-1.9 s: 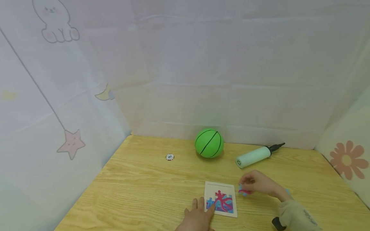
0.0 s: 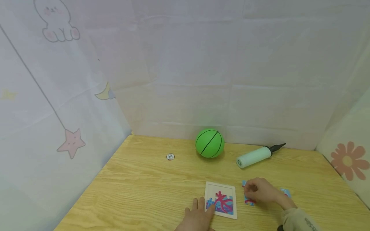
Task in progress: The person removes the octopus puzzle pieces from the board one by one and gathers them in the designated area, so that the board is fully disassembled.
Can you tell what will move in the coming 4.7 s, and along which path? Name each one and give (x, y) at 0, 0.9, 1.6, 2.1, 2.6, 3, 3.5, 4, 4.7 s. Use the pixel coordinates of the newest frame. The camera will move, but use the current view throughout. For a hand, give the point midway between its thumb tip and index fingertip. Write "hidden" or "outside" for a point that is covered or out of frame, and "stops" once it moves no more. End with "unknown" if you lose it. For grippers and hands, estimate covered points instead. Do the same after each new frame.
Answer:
mostly red octopus puzzle piece: (220, 197) (220, 197) (220, 197) (221, 198) (221, 198) (220, 198) (224, 193) (243, 196) (264, 203)
right hand: (240, 194) (215, 191) (214, 192) (215, 193) (215, 192) (214, 193) (219, 188) (238, 189) (260, 197)

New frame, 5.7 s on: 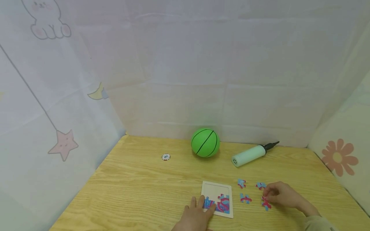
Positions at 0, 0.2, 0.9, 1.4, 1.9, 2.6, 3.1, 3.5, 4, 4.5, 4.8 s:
blue and pink puzzle edge piece: (224, 199) (224, 199) (224, 199) (224, 199) (224, 199) (224, 200) (225, 200) (224, 200) (229, 195) (253, 194) (272, 196)
right hand: (260, 198) (260, 198) (244, 188) (218, 188) (214, 192) (217, 195) (217, 196) (217, 195) (222, 191) (247, 189) (264, 191)

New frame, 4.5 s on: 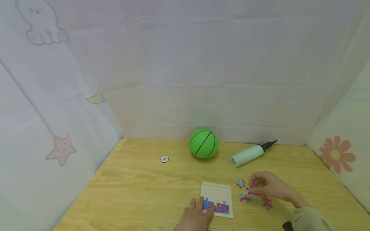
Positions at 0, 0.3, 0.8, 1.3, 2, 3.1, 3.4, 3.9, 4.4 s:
blue and pink puzzle edge piece: (252, 194) (270, 195) (285, 205) stops
right hand: (246, 188) (263, 190) (277, 198) (277, 202) (275, 201) (244, 194) (228, 194) (208, 196) (202, 198)

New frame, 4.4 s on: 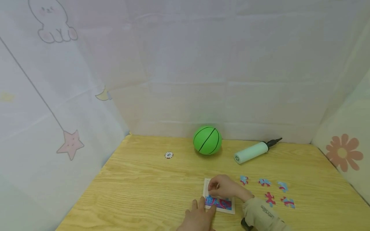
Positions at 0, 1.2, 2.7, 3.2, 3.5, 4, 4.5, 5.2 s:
blue and purple coral puzzle piece: (209, 201) (209, 201) (247, 204) (250, 211) stops
left hand: (211, 220) (211, 220) (211, 219) (212, 219) (211, 219) (212, 219) (210, 220) (221, 222)
right hand: (205, 193) (203, 194) (242, 198) (244, 205) (244, 205) (243, 205) (240, 203) (222, 196)

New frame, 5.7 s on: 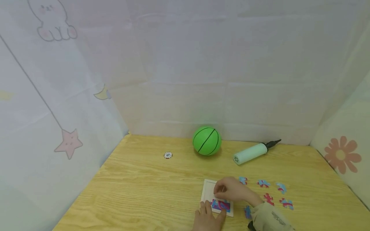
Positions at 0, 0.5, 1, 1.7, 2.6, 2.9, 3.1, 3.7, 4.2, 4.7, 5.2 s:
purple and pink puzzle edge piece: (216, 204) (216, 205) (216, 205) (217, 206) (235, 199) (249, 200) (259, 203) (270, 215) (274, 220) stops
right hand: (210, 196) (208, 199) (208, 201) (208, 201) (226, 194) (240, 195) (248, 198) (260, 209) (264, 215) (265, 213) (243, 199)

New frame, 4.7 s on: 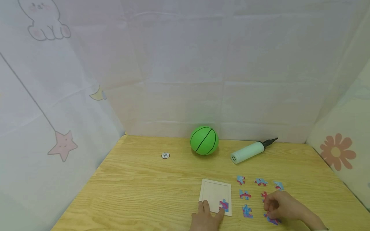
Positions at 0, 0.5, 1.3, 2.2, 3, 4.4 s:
purple and blue puzzle corner piece: (224, 205) (224, 205) (224, 207) (224, 205) (238, 200) (294, 221)
left hand: (218, 223) (217, 222) (211, 219) stops
right hand: (263, 212) (241, 198) (219, 200) (220, 203) (235, 197) (288, 216)

